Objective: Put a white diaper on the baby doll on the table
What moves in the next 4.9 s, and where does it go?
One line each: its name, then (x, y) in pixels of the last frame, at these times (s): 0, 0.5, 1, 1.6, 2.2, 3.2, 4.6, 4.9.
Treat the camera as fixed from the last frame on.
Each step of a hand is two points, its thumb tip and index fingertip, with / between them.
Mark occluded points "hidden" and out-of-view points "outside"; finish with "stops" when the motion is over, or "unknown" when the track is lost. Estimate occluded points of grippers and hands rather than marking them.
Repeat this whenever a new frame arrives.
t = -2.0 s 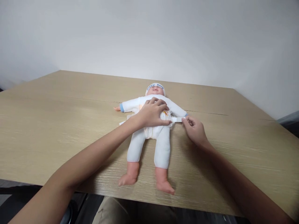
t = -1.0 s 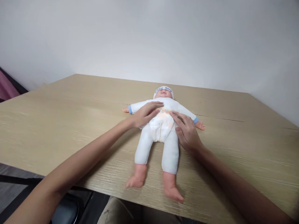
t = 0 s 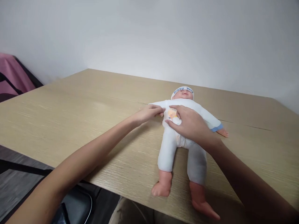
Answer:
left hand: (167, 109)/(160, 117) (175, 110)/(170, 111) (173, 116)/(173, 113) (183, 146)/(169, 143) (179, 143)/(174, 142) (182, 141)/(176, 139) (164, 110)/(162, 101) (163, 109)/(158, 103)
right hand: (168, 119)/(169, 110) (177, 112)/(173, 105) (189, 124)/(186, 122) (187, 148)/(189, 151) (187, 151)/(185, 144) (191, 146)/(192, 148) (198, 117)/(202, 108) (200, 116)/(200, 112)

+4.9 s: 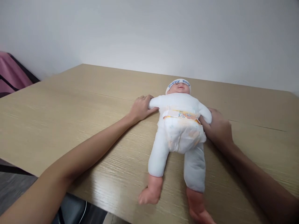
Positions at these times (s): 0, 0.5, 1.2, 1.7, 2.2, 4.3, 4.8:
baby doll in white outfit: (180, 123) (193, 139) outside outside outside outside outside
white diaper: (182, 131) (197, 145) outside outside outside hidden hidden
left hand: (159, 107)/(154, 100) (159, 118)/(150, 110) outside outside outside outside unknown
right hand: (201, 115)/(201, 110) (215, 122)/(215, 115) outside outside outside unknown

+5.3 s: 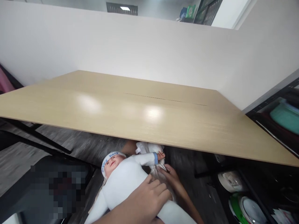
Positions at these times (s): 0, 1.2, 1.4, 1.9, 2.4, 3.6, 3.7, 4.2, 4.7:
baby doll in white outfit: (133, 188) (131, 187) (133, 188) (127, 198) (157, 188) (154, 108) (154, 102) (154, 100) (152, 98)
right hand: (159, 166)/(161, 169) (167, 154)/(165, 151) (155, 162)/(151, 149) (134, 169)/(132, 161) (173, 158)/(170, 148) (168, 105)/(170, 107) (166, 99)/(169, 102) (166, 99)/(169, 98) (170, 99)/(173, 94)

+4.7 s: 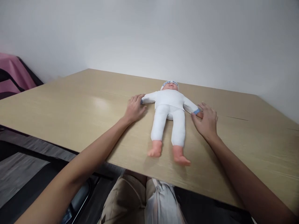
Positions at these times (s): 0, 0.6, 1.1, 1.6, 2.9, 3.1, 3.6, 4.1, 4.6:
baby doll in white outfit: (170, 109) (172, 116) stops
white diaper: (163, 204) (163, 204) (168, 219) outside outside outside outside outside (160, 207)
left hand: (146, 105)/(145, 95) (152, 216)/(155, 212) (175, 211)/(167, 206) unknown
right hand: (195, 112)/(199, 104) (188, 223)/(186, 211) (175, 212)/(176, 210) unknown

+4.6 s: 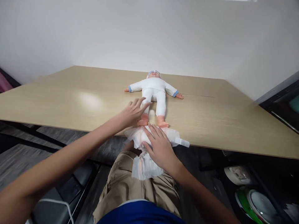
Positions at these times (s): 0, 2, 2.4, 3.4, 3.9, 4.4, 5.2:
baby doll in white outfit: (154, 92) (150, 81) (151, 85) (152, 97) stops
white diaper: (149, 152) (150, 112) (150, 112) (149, 109) (154, 91) (153, 99) (153, 106)
left hand: (137, 114)/(148, 105) (166, 78)/(168, 75) (149, 99)/(157, 93) (139, 115)/(142, 110) (148, 78)/(146, 80) (149, 83)/(146, 88) (168, 98)/(164, 92)
right hand: (144, 141)/(142, 128) (160, 98)/(162, 90) (164, 99)/(159, 95) (160, 113)/(155, 110) (162, 82)/(162, 87) (162, 87)/(161, 92) (169, 103)/(173, 104)

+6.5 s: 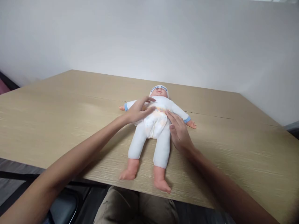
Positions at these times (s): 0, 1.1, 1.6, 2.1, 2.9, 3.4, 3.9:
left hand: (154, 108)/(155, 102) (148, 102)/(142, 111) (149, 105)/(145, 109) (148, 136)/(148, 138) (150, 134)/(149, 133) (149, 132)/(145, 131) (149, 134)/(145, 126)
right hand: (170, 124)/(165, 112) (142, 111)/(144, 99) (150, 108)/(147, 99) (152, 144)/(150, 145) (159, 138)/(157, 138) (159, 136)/(162, 132) (161, 135)/(164, 134)

